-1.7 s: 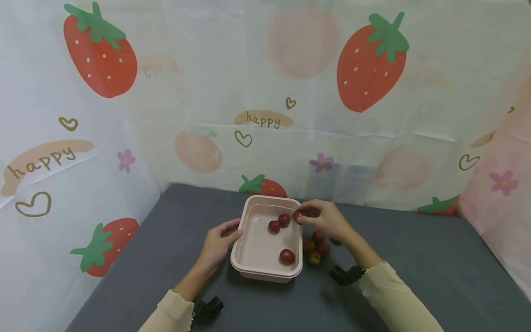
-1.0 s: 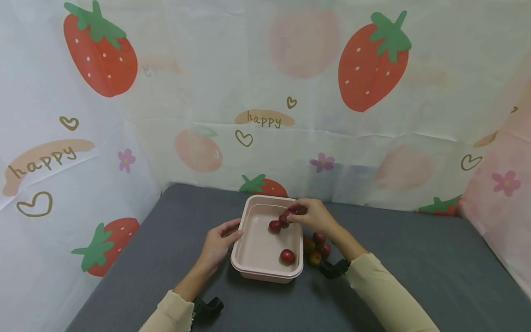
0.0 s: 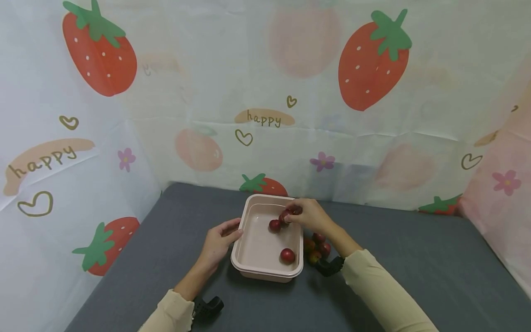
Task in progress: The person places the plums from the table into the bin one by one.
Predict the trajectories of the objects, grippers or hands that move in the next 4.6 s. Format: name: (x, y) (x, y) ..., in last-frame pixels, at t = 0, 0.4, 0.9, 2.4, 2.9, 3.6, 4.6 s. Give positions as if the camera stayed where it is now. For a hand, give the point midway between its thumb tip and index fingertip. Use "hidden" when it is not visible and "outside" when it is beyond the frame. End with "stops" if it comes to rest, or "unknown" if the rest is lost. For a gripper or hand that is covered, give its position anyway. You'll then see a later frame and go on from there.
red plum: (287, 215) (288, 243) stops
red and yellow plum: (336, 239) (336, 239) (336, 239) (337, 236) (338, 236) (337, 235) (333, 227)
right hand: (280, 211) (281, 211) (293, 202) (330, 226) (328, 229) (327, 229) (324, 220)

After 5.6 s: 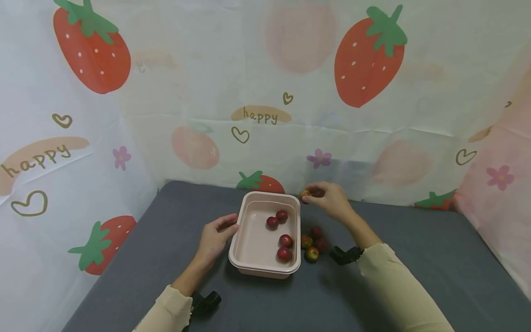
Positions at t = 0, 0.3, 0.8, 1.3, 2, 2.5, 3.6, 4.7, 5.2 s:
red and yellow plum: (305, 196) (293, 193) (278, 193) (267, 196) (259, 207) (259, 212) (271, 243) stops
right hand: (298, 192) (288, 189) (271, 190) (260, 194) (252, 204) (251, 209) (257, 200) (302, 211) (307, 221)

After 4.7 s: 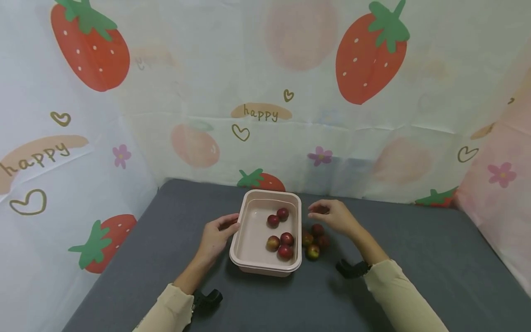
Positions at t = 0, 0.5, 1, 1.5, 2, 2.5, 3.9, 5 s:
red plum: (317, 231) (317, 231) (317, 230) (317, 230) (316, 229) (317, 230) (306, 196) (283, 197)
right hand: (303, 209) (308, 220) (308, 223) (308, 223) (308, 223) (308, 224) (299, 192) (277, 193)

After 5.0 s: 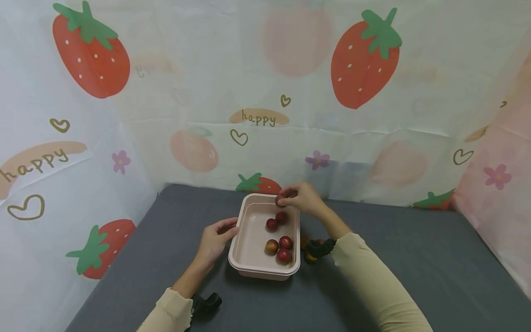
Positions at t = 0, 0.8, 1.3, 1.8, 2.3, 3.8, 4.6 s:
red plum: (281, 200) (267, 205) (259, 211) (256, 216) (257, 216) (254, 220) (254, 220)
right hand: (275, 197) (261, 201) (254, 207) (250, 212) (252, 213) (275, 202) (313, 218)

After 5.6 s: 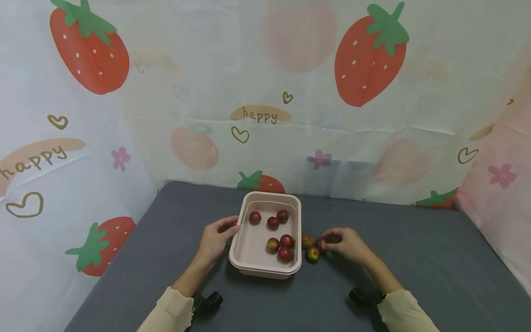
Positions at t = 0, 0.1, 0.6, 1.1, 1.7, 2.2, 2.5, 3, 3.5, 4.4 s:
red plum: (322, 244) (322, 244) (321, 244) (321, 244) (325, 233) (320, 220) (314, 213) (301, 210) (291, 209) (286, 211)
right hand: (314, 237) (314, 237) (313, 237) (314, 238) (317, 228) (313, 215) (307, 209) (296, 205) (286, 205) (281, 206)

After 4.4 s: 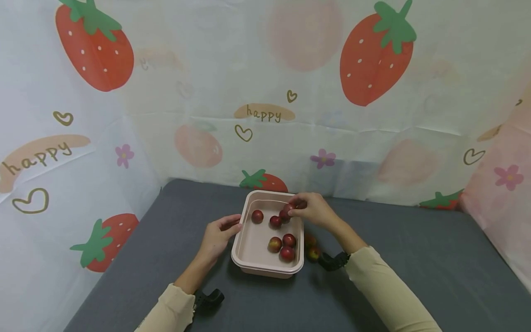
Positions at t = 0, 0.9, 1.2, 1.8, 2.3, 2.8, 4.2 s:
red plum: (289, 210) (286, 226) stops
right hand: (284, 205) (284, 206) (293, 195) (309, 221) (310, 243) (306, 247) (306, 247)

